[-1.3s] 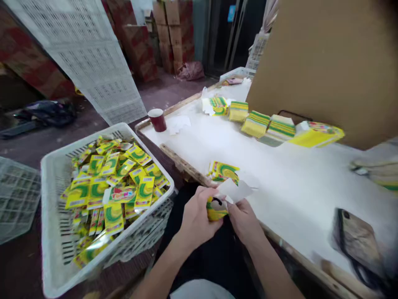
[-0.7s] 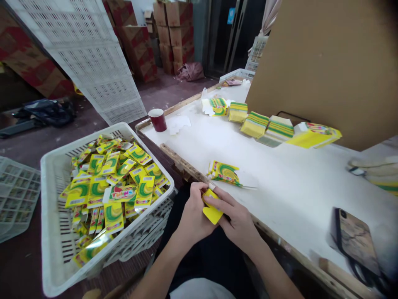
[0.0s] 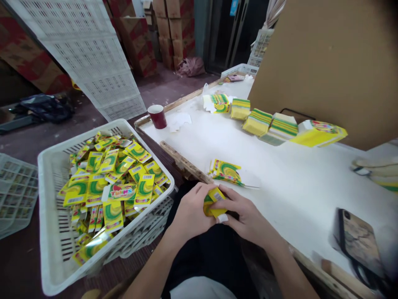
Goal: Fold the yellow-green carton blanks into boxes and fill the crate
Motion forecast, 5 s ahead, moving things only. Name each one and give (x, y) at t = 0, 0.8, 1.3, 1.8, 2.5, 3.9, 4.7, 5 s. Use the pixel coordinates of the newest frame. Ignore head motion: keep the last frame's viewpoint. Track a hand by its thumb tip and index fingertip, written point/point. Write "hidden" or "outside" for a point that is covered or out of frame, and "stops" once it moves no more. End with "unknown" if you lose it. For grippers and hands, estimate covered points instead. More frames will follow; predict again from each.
left hand: (215, 215)/(218, 188) (218, 219)/(217, 188) (219, 217)/(217, 189) (219, 218)/(216, 196) stops
right hand: (223, 215)/(209, 210) (221, 217)/(212, 214) (221, 209)/(215, 200) (220, 211)/(216, 205) (220, 211)/(215, 202) (221, 212)/(213, 197) (226, 214)/(216, 201) (228, 210)/(220, 205)

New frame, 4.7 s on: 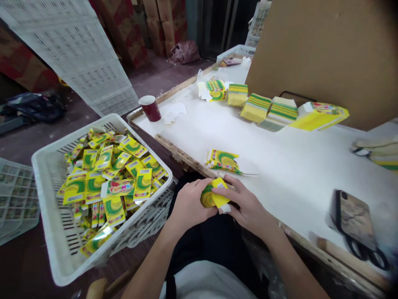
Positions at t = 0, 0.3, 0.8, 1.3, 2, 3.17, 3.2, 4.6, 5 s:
left hand: (216, 207)/(214, 183) (218, 206)/(215, 183) (223, 198)/(214, 176) (214, 201)/(211, 177) (210, 200)/(211, 180) (199, 185)/(190, 175) (199, 185)/(190, 175) (206, 185)/(199, 179) (208, 187)/(202, 179)
right hand: (224, 202)/(214, 191) (226, 199)/(217, 194) (238, 190)/(224, 176) (222, 198)/(210, 183) (224, 196)/(210, 193) (229, 191)/(220, 184) (230, 191)/(221, 183) (223, 200)/(216, 179) (225, 197)/(224, 175)

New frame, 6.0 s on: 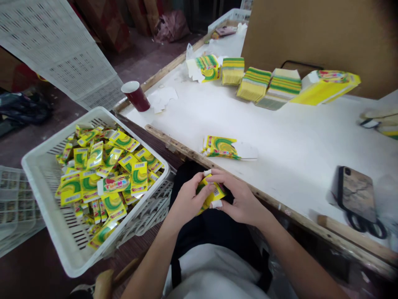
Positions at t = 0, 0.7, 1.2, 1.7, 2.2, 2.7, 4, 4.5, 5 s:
yellow-green carton: (225, 147) (225, 147) (225, 147) (225, 147) (225, 147) (225, 147) (222, 147) (221, 146) (178, 169)
left hand: (214, 185)/(213, 182) (216, 202)/(213, 174) (215, 204)/(215, 175) (214, 204)/(215, 178) (214, 202)/(213, 172) (217, 202)/(216, 174) (165, 173)/(151, 158) (194, 185)/(191, 172) (183, 177)/(186, 159)
right hand: (216, 201)/(207, 181) (217, 195)/(206, 185) (215, 199)/(209, 191) (214, 200)/(211, 193) (212, 201)/(211, 177) (214, 199)/(210, 183) (234, 155)/(230, 146) (236, 157)/(232, 149) (199, 179)/(202, 165)

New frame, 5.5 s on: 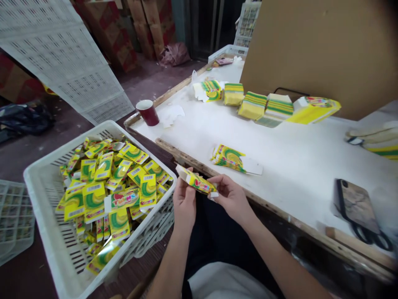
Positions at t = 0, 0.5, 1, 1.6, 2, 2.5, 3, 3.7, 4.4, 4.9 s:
yellow-green carton: (199, 183) (209, 190) (209, 188) (218, 198) (212, 190) (211, 192) (109, 159) hidden hidden hidden
yellow-green carton: (231, 159) (231, 159) (231, 159) (231, 159) (231, 159) (231, 159) (228, 157) (181, 189) (204, 191) (215, 198)
left hand: (192, 185)/(193, 178) (218, 210)/(205, 174) (219, 199)/(203, 171) (215, 206)/(215, 187) (212, 197)/(202, 179) (213, 203)/(206, 184) (141, 171)/(100, 162) (176, 182)/(189, 177) (208, 204)/(184, 162) (215, 201)/(213, 179)
right hand: (204, 198)/(206, 187) (221, 194)/(210, 194) (222, 187)/(228, 171) (216, 196)/(206, 178) (222, 188)/(211, 170) (222, 199)/(211, 195) (245, 165)/(241, 155) (199, 217)/(201, 191) (227, 188)/(218, 193) (216, 193)/(205, 182)

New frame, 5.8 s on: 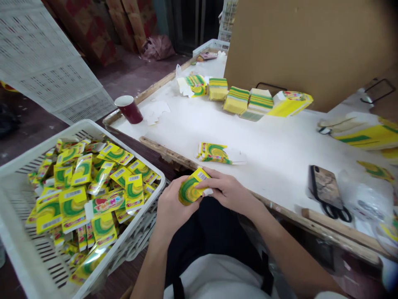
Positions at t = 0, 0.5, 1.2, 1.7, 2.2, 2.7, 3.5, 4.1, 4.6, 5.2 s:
yellow-green carton: (193, 187) (194, 187) (197, 187) (196, 186) (196, 180) (195, 182) (195, 178) hidden hidden hidden
yellow-green carton: (216, 152) (216, 152) (216, 152) (216, 152) (216, 152) (216, 152) (216, 152) (214, 153) (189, 167) (172, 185)
left hand: (198, 197)/(191, 179) (199, 198)/(195, 179) (199, 196)/(194, 176) (199, 194)/(194, 176) (183, 182)/(176, 179) (182, 185)/(174, 183) (186, 183)/(178, 181) (138, 176)/(134, 176) (176, 185)/(176, 167) (172, 185)/(178, 183)
right hand: (210, 189)/(195, 188) (211, 191)/(199, 194) (201, 195)/(198, 165) (208, 190)/(196, 170) (208, 186)/(204, 164) (207, 188)/(201, 166) (207, 177)/(207, 154) (229, 161)/(222, 153) (207, 177)/(210, 164) (186, 204)/(186, 188)

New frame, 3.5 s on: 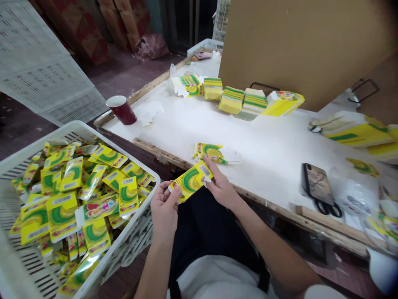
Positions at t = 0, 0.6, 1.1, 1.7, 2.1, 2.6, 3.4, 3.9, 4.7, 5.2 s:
yellow-green carton: (211, 152) (210, 153) (184, 169) (167, 188) (171, 186) (180, 188) (190, 193) (185, 192) (190, 189) (190, 187)
left hand: (181, 185)/(173, 183) (132, 179)/(127, 179) (171, 188)/(171, 169) (167, 187)/(173, 185) (163, 187)/(168, 183) (197, 208)/(180, 170) (197, 203)/(188, 188) (198, 196)/(180, 175) (199, 197)/(191, 178) (198, 196)/(191, 177)
right hand: (202, 178)/(202, 155) (225, 162)/(218, 153) (202, 178)/(205, 165) (181, 207)/(182, 190) (187, 198)/(184, 194) (193, 195)/(183, 202) (191, 186)/(181, 179) (195, 192)/(178, 179) (201, 191)/(188, 188) (198, 191)/(186, 181)

